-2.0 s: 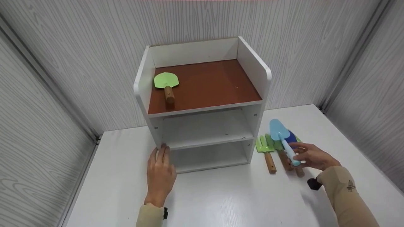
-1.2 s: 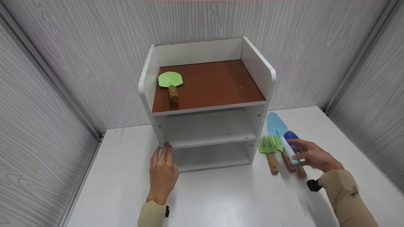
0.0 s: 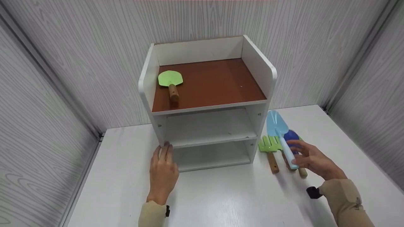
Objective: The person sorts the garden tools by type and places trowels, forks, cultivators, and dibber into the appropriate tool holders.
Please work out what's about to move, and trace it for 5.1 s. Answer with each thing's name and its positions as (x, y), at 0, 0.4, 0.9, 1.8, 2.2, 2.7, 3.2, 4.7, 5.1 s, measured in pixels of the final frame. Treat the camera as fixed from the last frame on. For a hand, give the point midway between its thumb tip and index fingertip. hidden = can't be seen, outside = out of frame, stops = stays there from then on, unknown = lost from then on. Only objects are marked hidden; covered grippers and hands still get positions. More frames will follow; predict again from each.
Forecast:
light blue trowel: (282, 138) (281, 137) (281, 138) (273, 132) (265, 129) (254, 125) (244, 122) (221, 100) (217, 93)
right hand: (285, 149) (285, 149) (283, 150) (276, 145) (269, 142) (261, 139) (252, 136) (230, 115) (225, 104)

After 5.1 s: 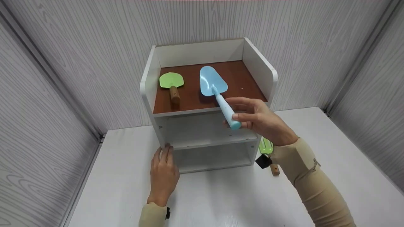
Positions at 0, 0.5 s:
light blue trowel: (218, 95) (212, 89)
right hand: (225, 106) (216, 93)

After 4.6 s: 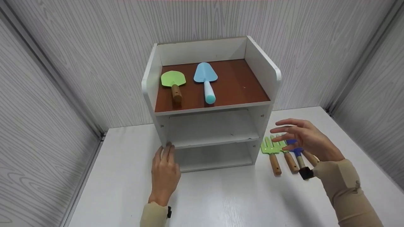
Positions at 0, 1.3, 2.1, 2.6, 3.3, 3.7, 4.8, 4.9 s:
right hand: (274, 123) (294, 130) (299, 139) (303, 144) (304, 150) (306, 154) (298, 163) (298, 163)

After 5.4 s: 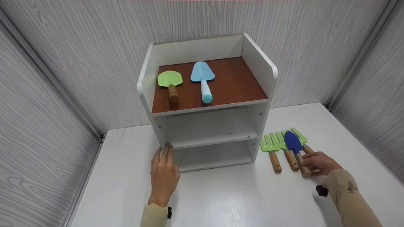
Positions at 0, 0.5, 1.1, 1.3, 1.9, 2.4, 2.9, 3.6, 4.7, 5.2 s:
dark blue trowel with wooden handle: (297, 152) (296, 152) (297, 150) (297, 147) (296, 142) (292, 135) (288, 131) (287, 128) stops
right hand: (299, 158) (300, 159) (299, 157) (299, 155) (296, 150) (295, 148) (291, 145) (290, 144) (288, 145) (286, 146)

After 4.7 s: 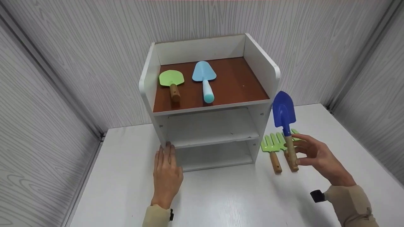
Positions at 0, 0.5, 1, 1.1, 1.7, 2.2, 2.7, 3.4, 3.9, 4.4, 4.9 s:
dark blue trowel with wooden handle: (287, 129) (286, 130) (274, 129) (271, 129) (266, 127) (262, 125) (260, 116) (254, 103) (253, 99) (245, 85) (240, 78)
right hand: (289, 146) (287, 147) (278, 145) (276, 144) (272, 143) (269, 141) (266, 134) (262, 121) (265, 106) (253, 94) (246, 88)

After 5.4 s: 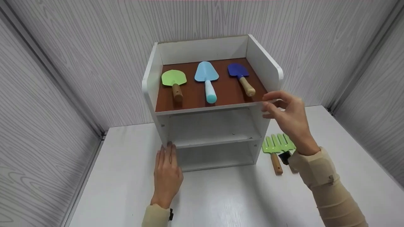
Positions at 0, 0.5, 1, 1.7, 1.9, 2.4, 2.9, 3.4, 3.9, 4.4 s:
right hand: (260, 99) (269, 109) (274, 114) (277, 126) (279, 129) (281, 136) (283, 142) (280, 146) (277, 151) (273, 158)

